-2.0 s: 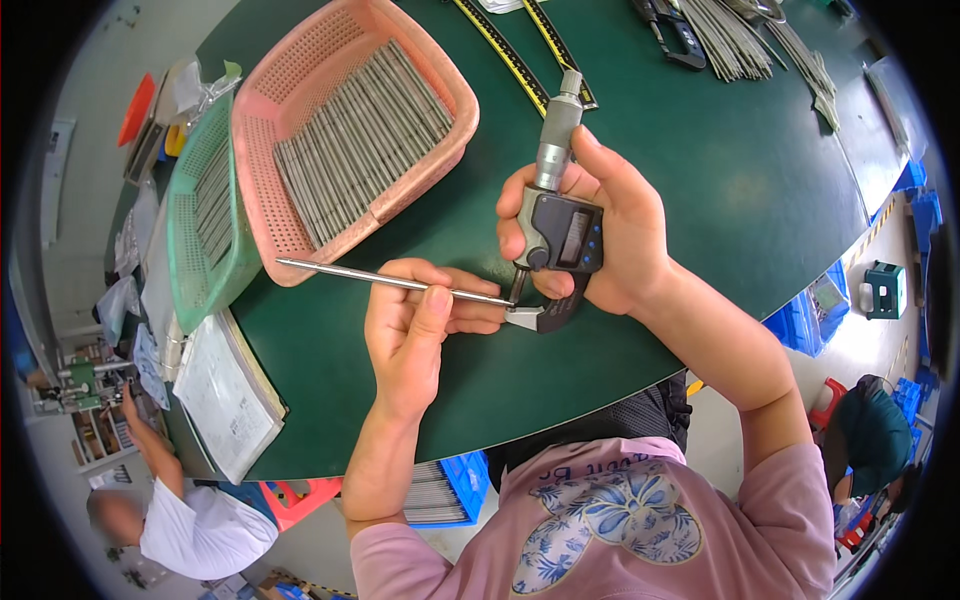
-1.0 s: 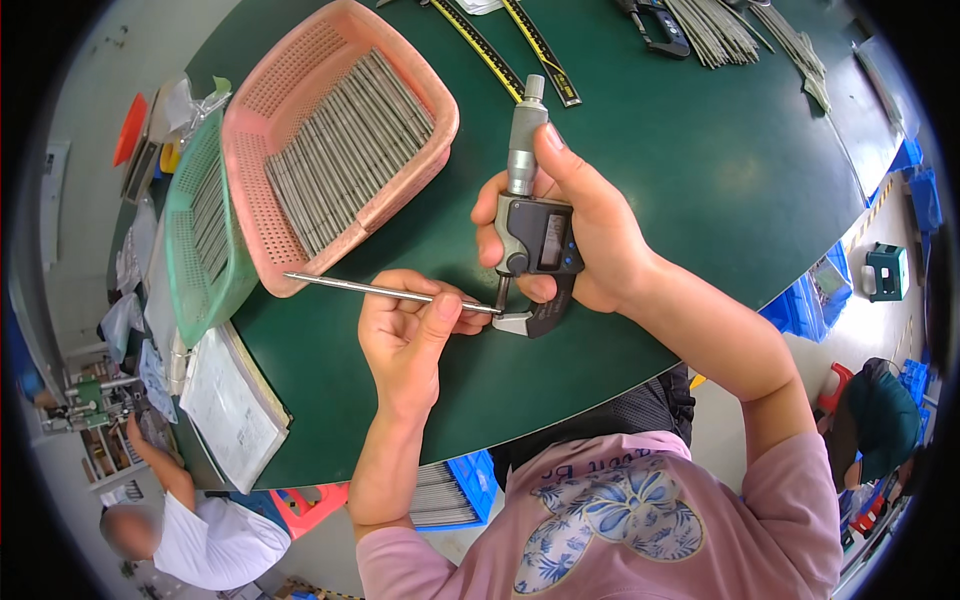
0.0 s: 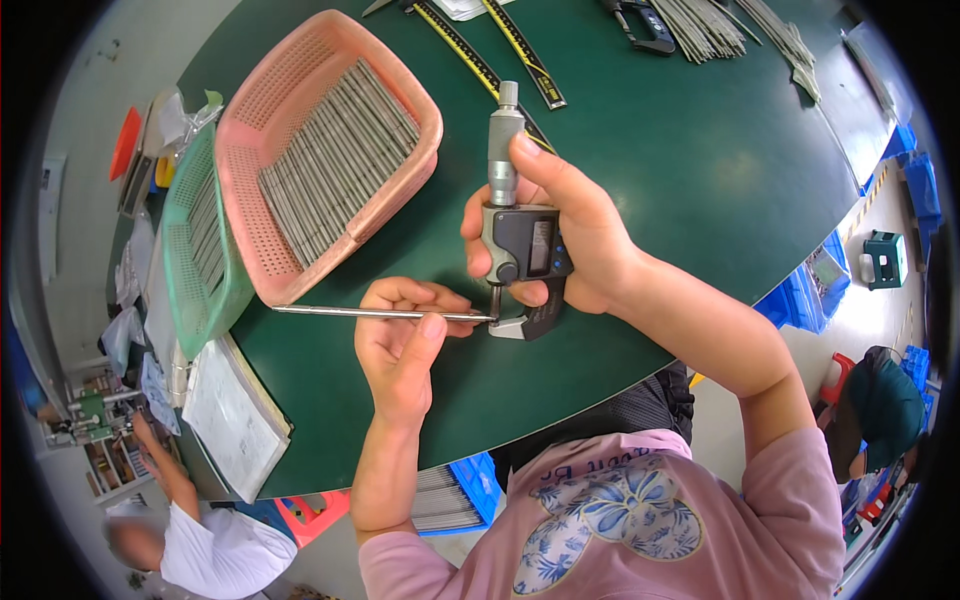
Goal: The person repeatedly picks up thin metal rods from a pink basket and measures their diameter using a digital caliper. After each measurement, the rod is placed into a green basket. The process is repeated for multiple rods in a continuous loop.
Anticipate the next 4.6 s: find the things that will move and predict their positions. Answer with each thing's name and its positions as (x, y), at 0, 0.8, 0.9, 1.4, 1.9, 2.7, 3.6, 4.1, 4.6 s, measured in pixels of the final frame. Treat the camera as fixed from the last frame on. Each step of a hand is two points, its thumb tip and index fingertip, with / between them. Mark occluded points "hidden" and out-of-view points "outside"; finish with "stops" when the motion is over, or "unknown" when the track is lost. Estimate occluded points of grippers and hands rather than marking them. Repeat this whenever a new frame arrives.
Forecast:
digital micrometer: (518, 229) (498, 247) (480, 280) (497, 322) (472, 263) (484, 254) (524, 219) (524, 216) (515, 223)
thin metal rod: (384, 313) (454, 208) (561, 80) hidden hidden hidden hidden hidden hidden
thin metal rod: hidden hidden hidden hidden hidden (287, 185) (372, 302) (379, 302) (384, 309)
left hand: (440, 312)/(425, 292) (553, 240)/(519, 223) (655, 150)/(605, 144) (695, 11)/(663, 24) (315, 55)/(312, 55) (355, 196)/(352, 173) (437, 307)/(439, 295) (446, 311)/(441, 293) (458, 316)/(439, 299)
right hand: (527, 132)/(479, 231) (498, 170)/(461, 238) (464, 188)/(441, 261) (456, 207)/(434, 270) (465, 198)/(442, 263) (477, 198)/(449, 254) (543, 126)/(478, 211) (535, 122)/(482, 214) (528, 131)/(469, 220)

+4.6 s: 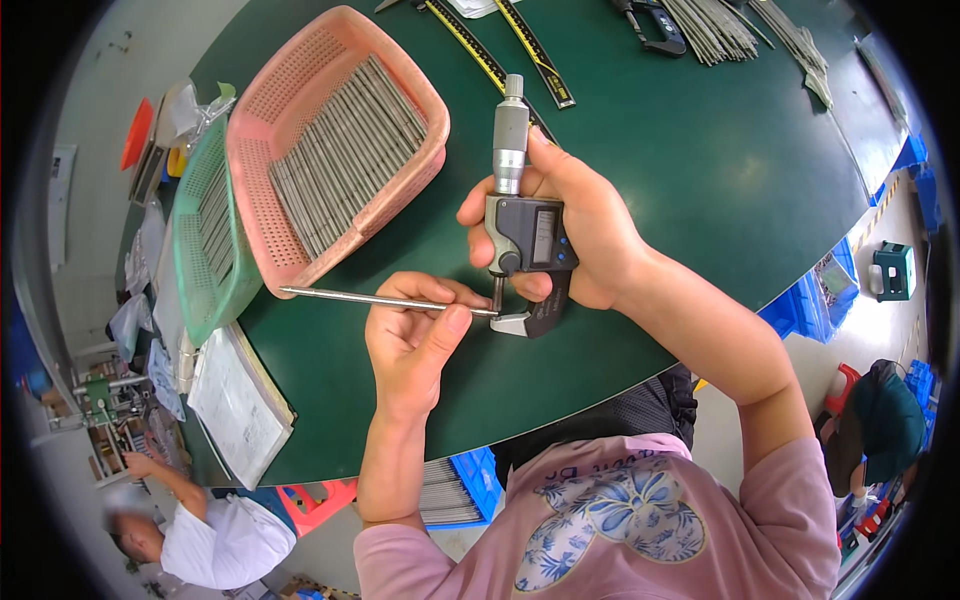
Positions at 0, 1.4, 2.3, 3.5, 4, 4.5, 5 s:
digital micrometer: (521, 220) (522, 226) (520, 229) (548, 178) (518, 231) (527, 219) (524, 223)
thin metal rod: (390, 301) (390, 312) (392, 321) (468, 274) (374, 303) (392, 304) (394, 304)
left hand: (462, 311)/(444, 293) (472, 319)/(454, 303) (473, 328)/(453, 310) (431, 353)/(443, 292) (422, 291)/(440, 274) (448, 299)/(467, 296) (452, 305)/(470, 296)
right hand: (535, 129)/(475, 216) (528, 129)/(482, 228) (524, 136)/(481, 234) (502, 199)/(505, 176) (512, 173)/(478, 229) (541, 137)/(483, 217) (531, 132)/(482, 227)

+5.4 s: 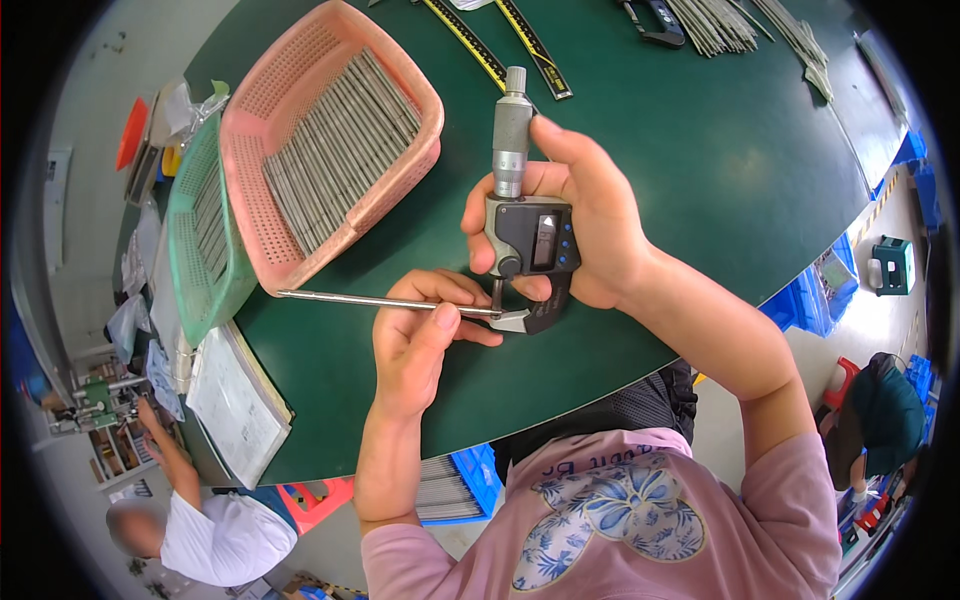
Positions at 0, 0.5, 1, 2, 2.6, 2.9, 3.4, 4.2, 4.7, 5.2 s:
digital micrometer: (522, 219) (514, 222) (516, 222) (517, 222) (511, 226) (520, 225) (532, 214) (526, 219) (489, 228) (488, 229)
thin metal rod: (390, 301) (390, 307) (394, 317) (391, 310) (389, 322) (396, 321) (243, 286) hidden hidden hidden
left hand: (448, 305)/(465, 295) (468, 311)/(460, 300) (478, 324)/(464, 301) (476, 317)/(465, 298) (476, 325)/(459, 306) (483, 327)/(466, 308) (305, 310)/(303, 277) (233, 193)/(228, 174) (267, 181)/(256, 163) (281, 231)/(279, 218)
right hand: (544, 113)/(480, 224) (529, 122)/(474, 226) (523, 124)/(475, 227) (523, 124)/(475, 227) (520, 128)/(472, 231) (522, 127)/(480, 232) (543, 122)/(491, 204) (531, 140)/(490, 207) (481, 178)/(454, 230) (477, 188)/(452, 230)

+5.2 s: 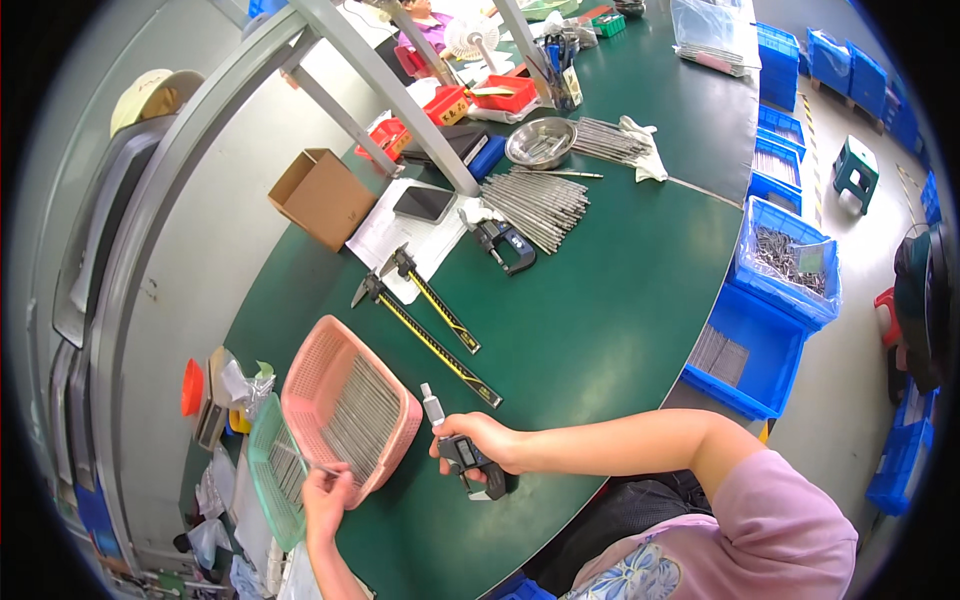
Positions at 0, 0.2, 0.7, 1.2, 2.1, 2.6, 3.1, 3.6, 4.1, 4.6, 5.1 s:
digital micrometer: (456, 447) (455, 446) (460, 431) (464, 437) (456, 444) (461, 443) (455, 444) (457, 445) (462, 439) (480, 419) (482, 424)
thin metal rod: (319, 468) (322, 476) (383, 506) (404, 500) (410, 502) (409, 507) (413, 506) (411, 508) (416, 503) (446, 464) (396, 489)
left hand: (340, 473)/(336, 465) (337, 478)/(340, 477) (393, 501)/(399, 491) (423, 497)/(429, 489) (447, 498)/(433, 490) (449, 501)/(431, 490) (456, 500)/(440, 490) (452, 501)/(440, 496) (459, 498)/(445, 494) (472, 505)/(479, 488) (395, 503)/(405, 464)
right hand: (438, 427)/(438, 454) (438, 428)/(435, 454) (452, 376)/(439, 432) (454, 384)/(439, 443) (440, 395)/(439, 450) (447, 391)/(439, 448) (437, 396)/(438, 452) (440, 392)/(437, 450) (445, 391)/(443, 449) (454, 401)/(454, 395) (461, 418)/(455, 397)

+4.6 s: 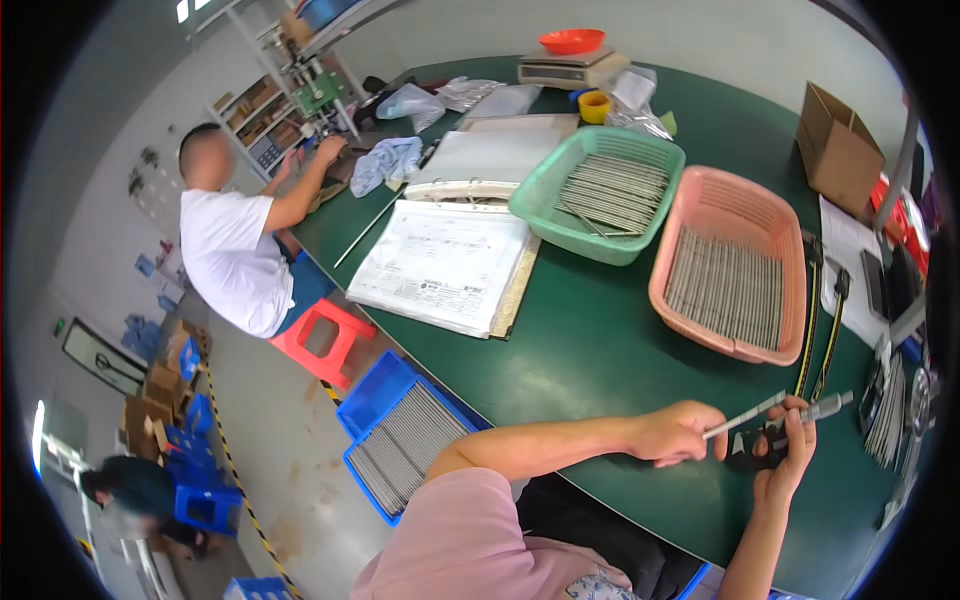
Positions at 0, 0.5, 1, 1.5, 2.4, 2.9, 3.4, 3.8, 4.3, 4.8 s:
thin metal rod: (742, 417) (722, 376) (691, 380) (694, 391) (694, 393) (692, 395) stops
left hand: (702, 454)/(717, 454) (718, 386)/(745, 377) (717, 407)/(716, 414) (713, 421)/(708, 427) (711, 429)/(706, 424) (708, 439)/(708, 425) stops
right hand: (798, 409)/(792, 400) (783, 419)/(790, 402) (817, 401)/(768, 403) (808, 402)/(761, 410) (817, 401)/(757, 411) (804, 399)/(755, 410) stops

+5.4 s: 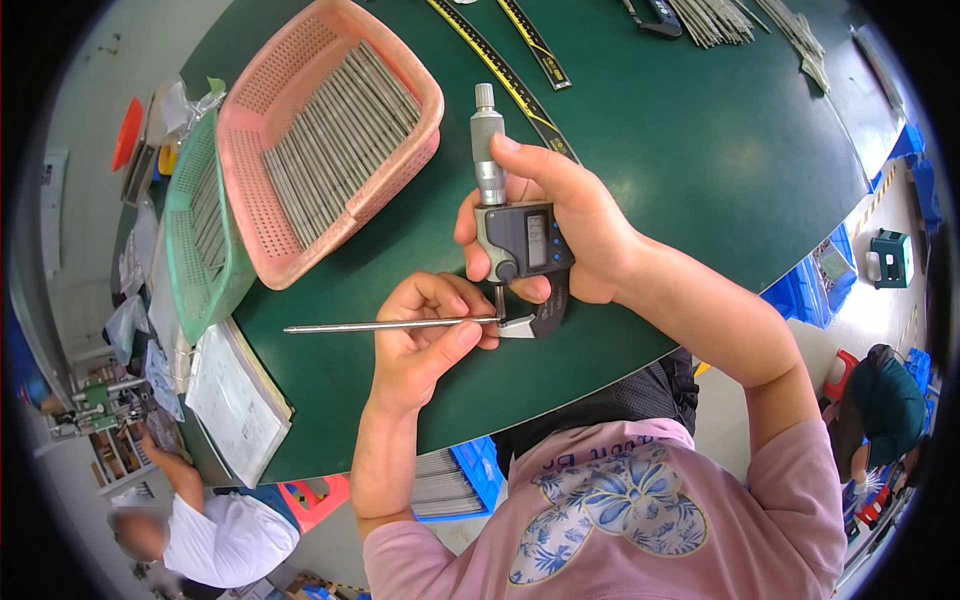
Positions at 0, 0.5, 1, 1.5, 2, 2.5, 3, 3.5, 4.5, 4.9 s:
digital micrometer: (511, 226) (523, 214) (526, 215) (525, 210) (526, 203) (517, 215) (494, 206) (460, 212) (498, 216) (543, 178)
thin metal rod: (391, 325) (198, 328) hidden hidden hidden hidden hidden hidden hidden hidden
thin metal rod: hidden hidden hidden hidden hidden hidden hidden hidden (291, 145) (348, 249)
left hand: (474, 326)/(457, 309) (241, 287)/(243, 271) (230, 276)/(223, 254) (245, 251)/(231, 241) (245, 267)/(229, 243) (204, 263)/(189, 236) (355, 62)/(357, 56) (307, 128)/(303, 123) (343, 154)/(343, 148) (397, 238)/(402, 228)
right hand: (506, 130)/(470, 232) (530, 130)/(482, 207) (528, 134)/(487, 206) (530, 139)/(490, 199) (528, 141)/(489, 189) (519, 162)/(478, 204) (479, 163)/(447, 203) (448, 159)/(429, 199) (511, 153)/(464, 202) (569, 93)/(503, 158)

